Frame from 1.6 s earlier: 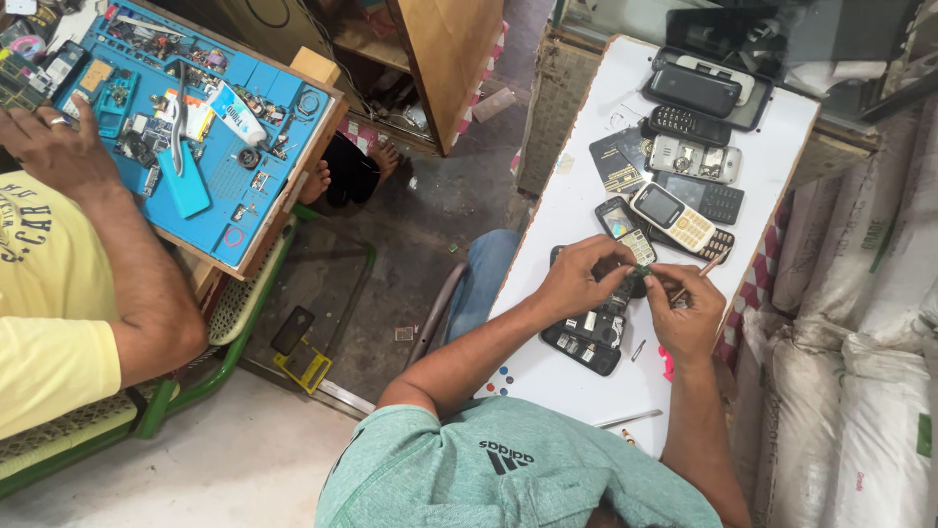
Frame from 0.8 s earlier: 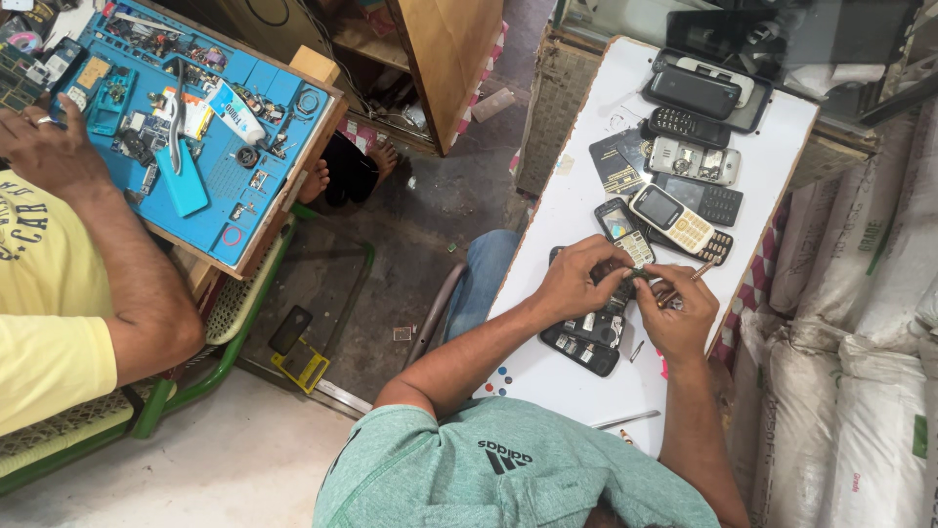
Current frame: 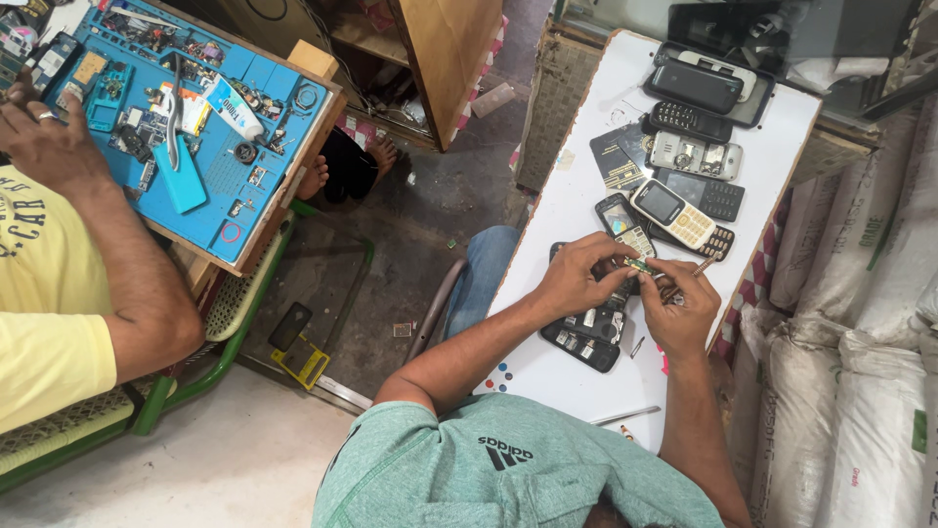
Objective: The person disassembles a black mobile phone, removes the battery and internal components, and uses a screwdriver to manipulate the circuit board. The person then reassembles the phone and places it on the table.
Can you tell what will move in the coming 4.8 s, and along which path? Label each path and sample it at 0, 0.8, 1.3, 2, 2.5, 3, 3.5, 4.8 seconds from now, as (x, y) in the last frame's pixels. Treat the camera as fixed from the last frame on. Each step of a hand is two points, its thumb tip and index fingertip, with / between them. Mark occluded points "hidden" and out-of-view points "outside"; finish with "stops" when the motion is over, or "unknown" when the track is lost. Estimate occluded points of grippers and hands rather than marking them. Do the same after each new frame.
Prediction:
left hand: (631, 273)/(634, 255) (634, 272)/(630, 258) (634, 274)/(640, 256) (637, 277)/(638, 263) (635, 269)/(629, 260) (636, 274)/(629, 262) (634, 272)/(630, 259) (638, 276)/(643, 272)
right hand: (643, 274)/(651, 260) (643, 275)/(654, 259) (642, 273)/(655, 258) (645, 271)/(653, 260) (639, 274)/(651, 262) (638, 274)/(650, 260) (637, 277)/(651, 262) (626, 294)/(654, 261)

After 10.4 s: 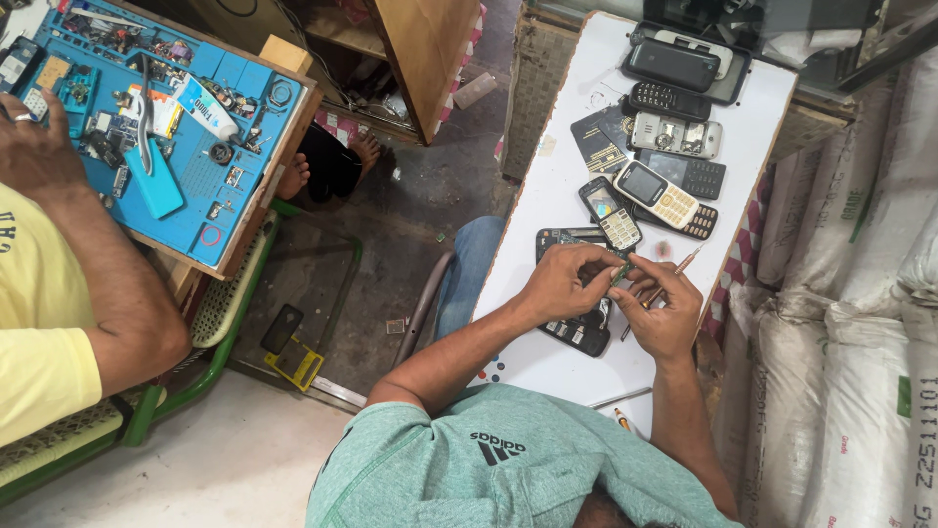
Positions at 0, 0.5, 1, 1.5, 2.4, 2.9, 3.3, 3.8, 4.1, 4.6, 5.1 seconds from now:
small green circuit board: (620, 273) (620, 273) (623, 272) (621, 272) (625, 274) (628, 274) (631, 275) (630, 279) (628, 257) (606, 241) (607, 243)
metal tweezers: (670, 279) (670, 279) (670, 278) (665, 275) (665, 276) (674, 275) (678, 277) (665, 272) (679, 275) (629, 270) (622, 276)
left hand: (614, 272)/(620, 264) (616, 273)/(621, 265) (618, 273)/(621, 261) (617, 272)/(619, 259) (616, 276)/(623, 264) (624, 286)/(626, 265) (622, 283)/(624, 272) (624, 285)/(627, 276) (620, 268)/(624, 256) (591, 247)/(600, 231) (593, 253)/(602, 237)
right hand: (608, 292)/(633, 257) (610, 292)/(634, 256) (611, 290)/(634, 256) (615, 286)/(630, 258) (629, 279)/(631, 262) (649, 269)/(637, 264) (642, 271)/(644, 259) (642, 270)/(638, 271) (661, 265)/(701, 234) (615, 276)/(626, 253) (607, 275)/(616, 257)

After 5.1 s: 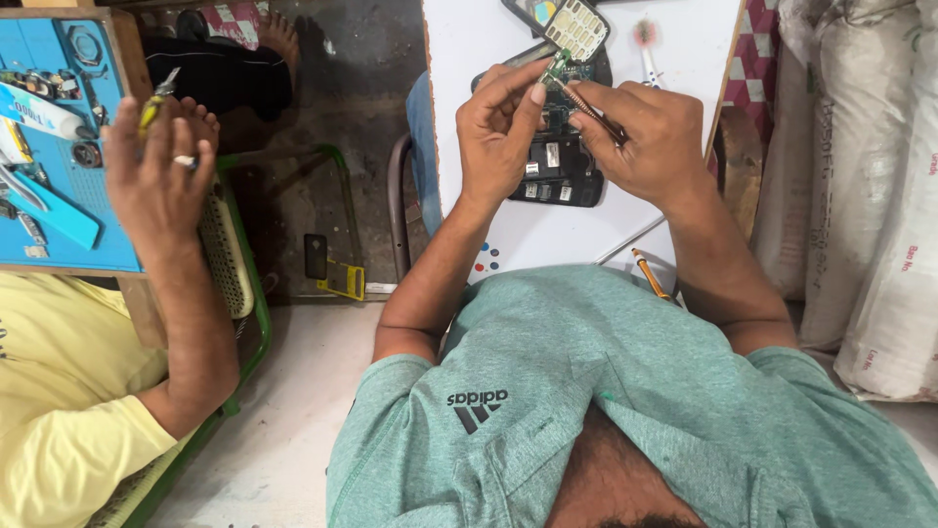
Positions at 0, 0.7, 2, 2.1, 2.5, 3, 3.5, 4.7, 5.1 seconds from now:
small green circuit board: (557, 67) (560, 70) (573, 78) (573, 80) (578, 73) stops
metal tweezers: (589, 110) (601, 94) (603, 98) (603, 98) (598, 98) (604, 105) (611, 103) (606, 110) (612, 103)
left hand: (542, 91)/(548, 60) (562, 77)/(566, 54) (571, 73)/(580, 68) (570, 73)/(579, 69) (571, 69)/(579, 61) (574, 77)/(583, 66) (573, 78)/(580, 63) (576, 85)/(582, 80) (578, 76)/(583, 69)
right hand: (569, 116)/(574, 84) (591, 96)/(589, 66) (602, 97)/(577, 94) (600, 97)/(576, 96) (585, 97)/(594, 72) (609, 90)/(582, 111) (590, 102)/(602, 81) (595, 107)/(598, 90) (591, 98)/(601, 81)

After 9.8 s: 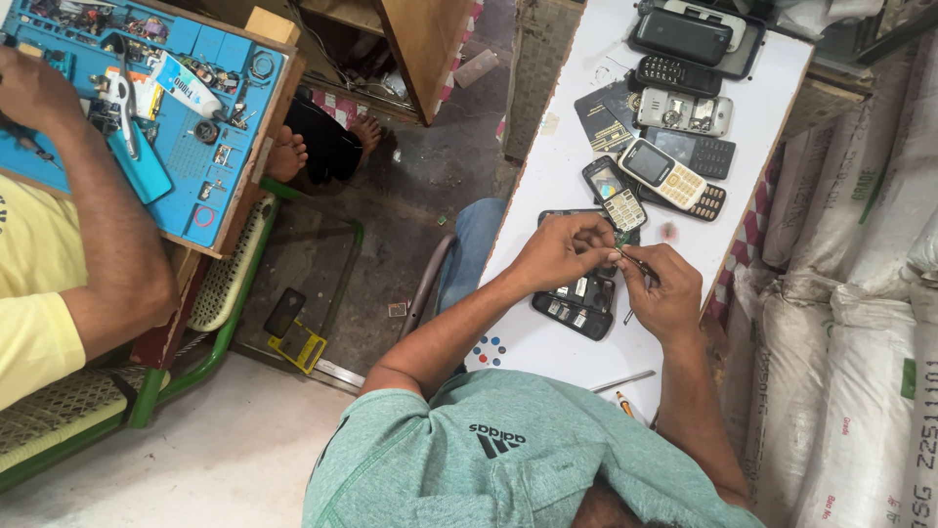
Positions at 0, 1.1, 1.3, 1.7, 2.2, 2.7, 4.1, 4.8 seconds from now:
left hand: (615, 254)/(610, 248) (612, 254)/(610, 249) (613, 253)/(610, 247) (616, 253)/(614, 240) (618, 250)/(620, 240) (617, 249)/(620, 240) (613, 248)/(616, 241) (615, 250)/(621, 232)
right hand: (617, 259)/(626, 249) (615, 258)/(622, 251) (616, 258)/(624, 249) (620, 258)/(629, 247) (619, 260)/(628, 249) (617, 261)/(628, 248) (622, 254)/(632, 246) (632, 248)/(646, 242)

